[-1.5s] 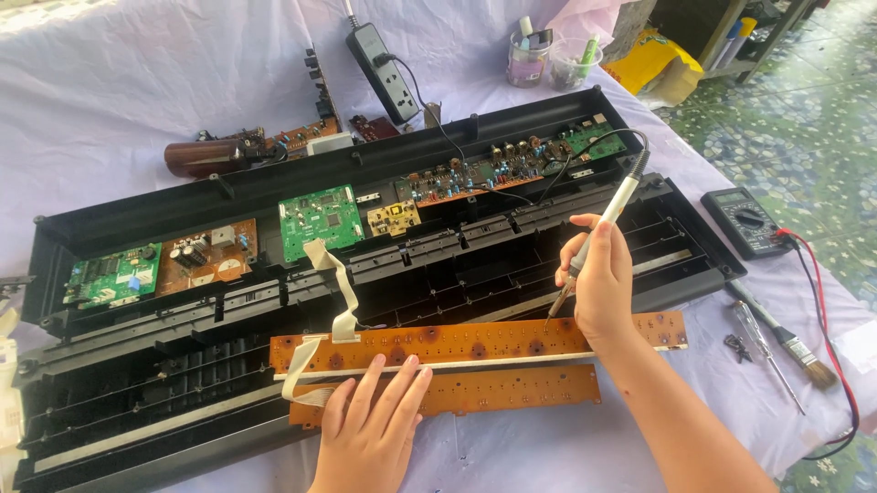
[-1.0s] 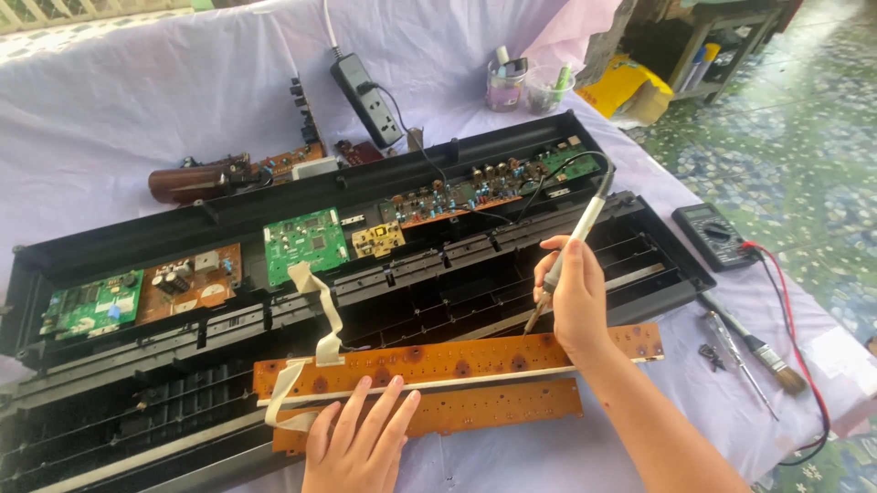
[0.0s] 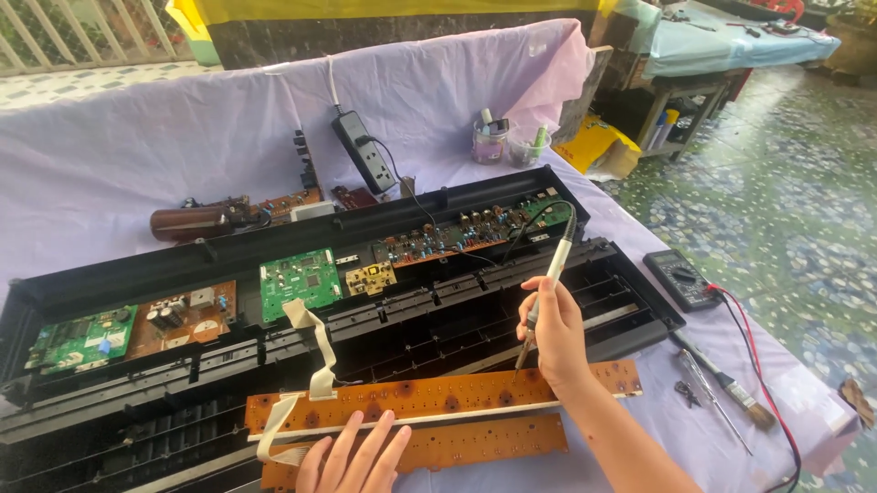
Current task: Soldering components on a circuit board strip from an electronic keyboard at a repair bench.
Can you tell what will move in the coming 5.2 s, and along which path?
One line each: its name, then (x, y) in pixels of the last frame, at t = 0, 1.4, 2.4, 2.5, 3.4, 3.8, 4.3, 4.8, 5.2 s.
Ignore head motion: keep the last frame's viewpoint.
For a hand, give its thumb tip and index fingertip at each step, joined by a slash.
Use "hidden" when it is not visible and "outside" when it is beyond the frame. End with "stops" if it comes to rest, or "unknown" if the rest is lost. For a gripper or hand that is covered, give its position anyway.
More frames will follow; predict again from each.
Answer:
white and grey soldering iron: (550, 283) (552, 286) (575, 289) (572, 286) (559, 290) (557, 287) (555, 289) (553, 287) (552, 283)
right hand: (547, 280)/(522, 292) (552, 281)/(526, 293) (574, 284)/(547, 294) (571, 281)/(545, 291) (557, 282)/(542, 288) (555, 281)/(538, 287) stops

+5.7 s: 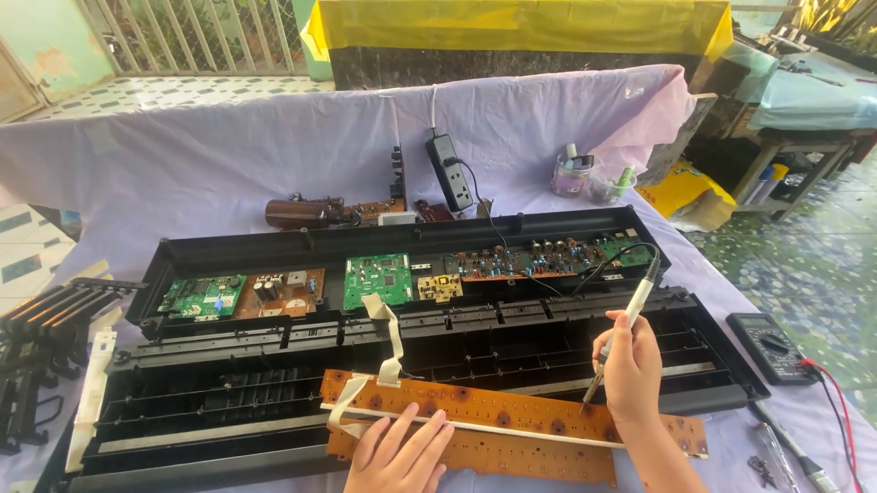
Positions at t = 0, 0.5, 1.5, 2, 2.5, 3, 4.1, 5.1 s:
left hand: (443, 462)/(449, 426) (430, 445)/(446, 419) (423, 451)/(444, 418) (436, 469)/(444, 419) stops

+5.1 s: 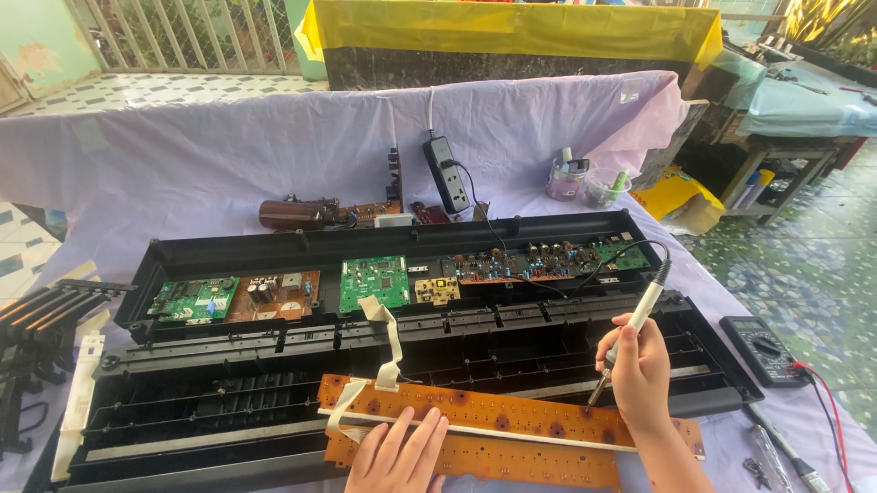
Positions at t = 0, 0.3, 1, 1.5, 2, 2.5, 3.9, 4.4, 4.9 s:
white and grey soldering iron: (632, 327) (628, 332) (645, 335) (641, 334) (673, 334) (663, 330) (670, 324) (660, 326) (661, 323)
right hand: (628, 325)/(613, 326) (620, 329)/(611, 329) (641, 330)/(630, 337) (638, 331)/(624, 324) (675, 330)/(663, 307) (664, 322)/(648, 308) (675, 318)/(653, 306) (662, 317)/(640, 311) (663, 319)/(642, 310)

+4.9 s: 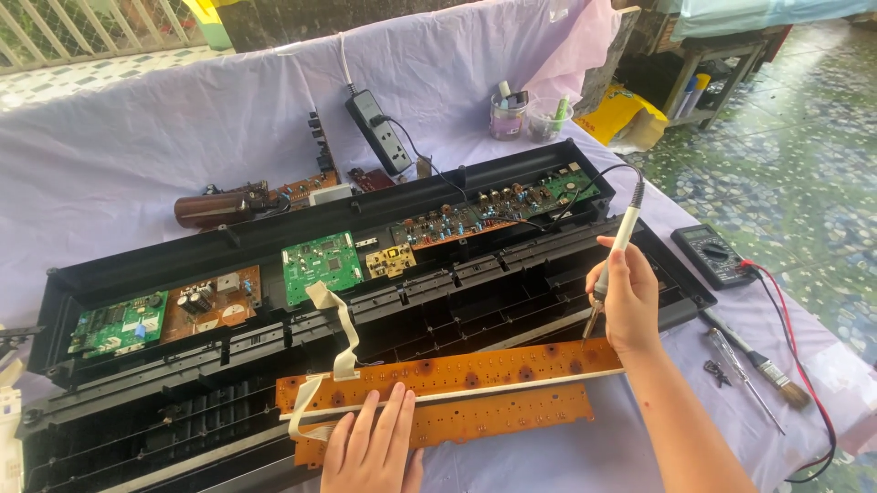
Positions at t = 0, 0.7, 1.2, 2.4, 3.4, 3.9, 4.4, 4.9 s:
right hand: (616, 250)/(595, 243) (614, 250)/(594, 244) (614, 249)/(594, 244) (634, 249)/(610, 243) stops

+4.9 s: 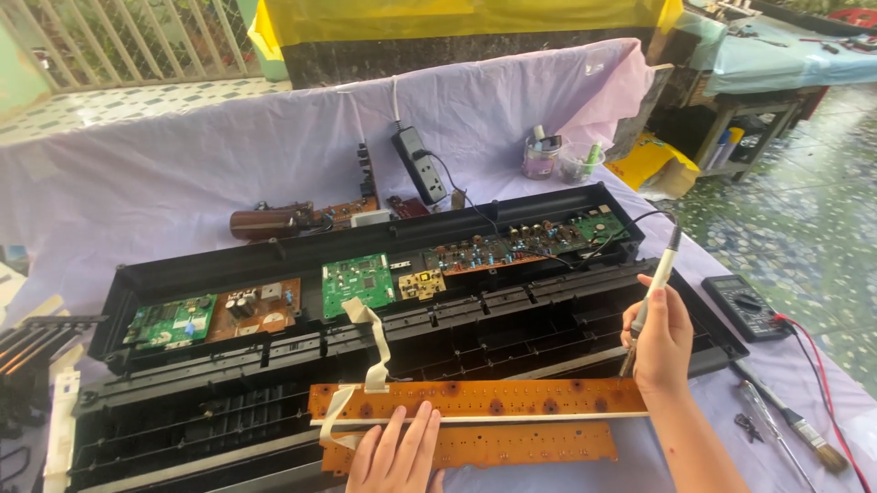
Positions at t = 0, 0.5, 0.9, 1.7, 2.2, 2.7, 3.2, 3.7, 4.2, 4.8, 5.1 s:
white and grey soldering iron: (652, 294) (655, 294) (655, 295) (660, 293) (659, 297) (672, 291) (674, 292) (670, 294) (674, 292) stops
right hand: (659, 289)/(634, 280) (662, 290)/(636, 281) (663, 290)/(639, 282) (670, 288)/(641, 278) (673, 288)/(643, 279) (682, 290)/(654, 277) (686, 287)/(656, 276) (682, 286)/(654, 274) (682, 286)/(658, 275) stops

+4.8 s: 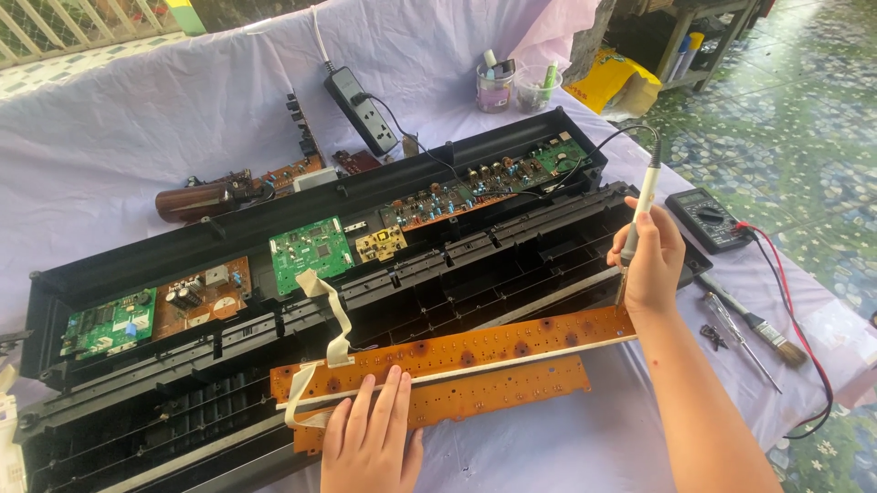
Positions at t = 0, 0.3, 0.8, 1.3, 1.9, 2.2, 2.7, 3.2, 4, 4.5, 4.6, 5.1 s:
white and grey soldering iron: (641, 218) (641, 218) (646, 216) (656, 216) (655, 216) (654, 215) (654, 214) (654, 215) (669, 217) (667, 216) (664, 214) (653, 216)
right hand: (644, 214)/(622, 201) (644, 213)/(622, 202) (645, 208)/(629, 219) (655, 208)/(641, 225) (654, 209)/(641, 226) (652, 209)/(638, 225) (653, 209)/(639, 225) (652, 210)/(639, 226) (665, 206)/(655, 221) (668, 205)/(651, 219) (666, 204)/(647, 219) (660, 205)/(640, 220)

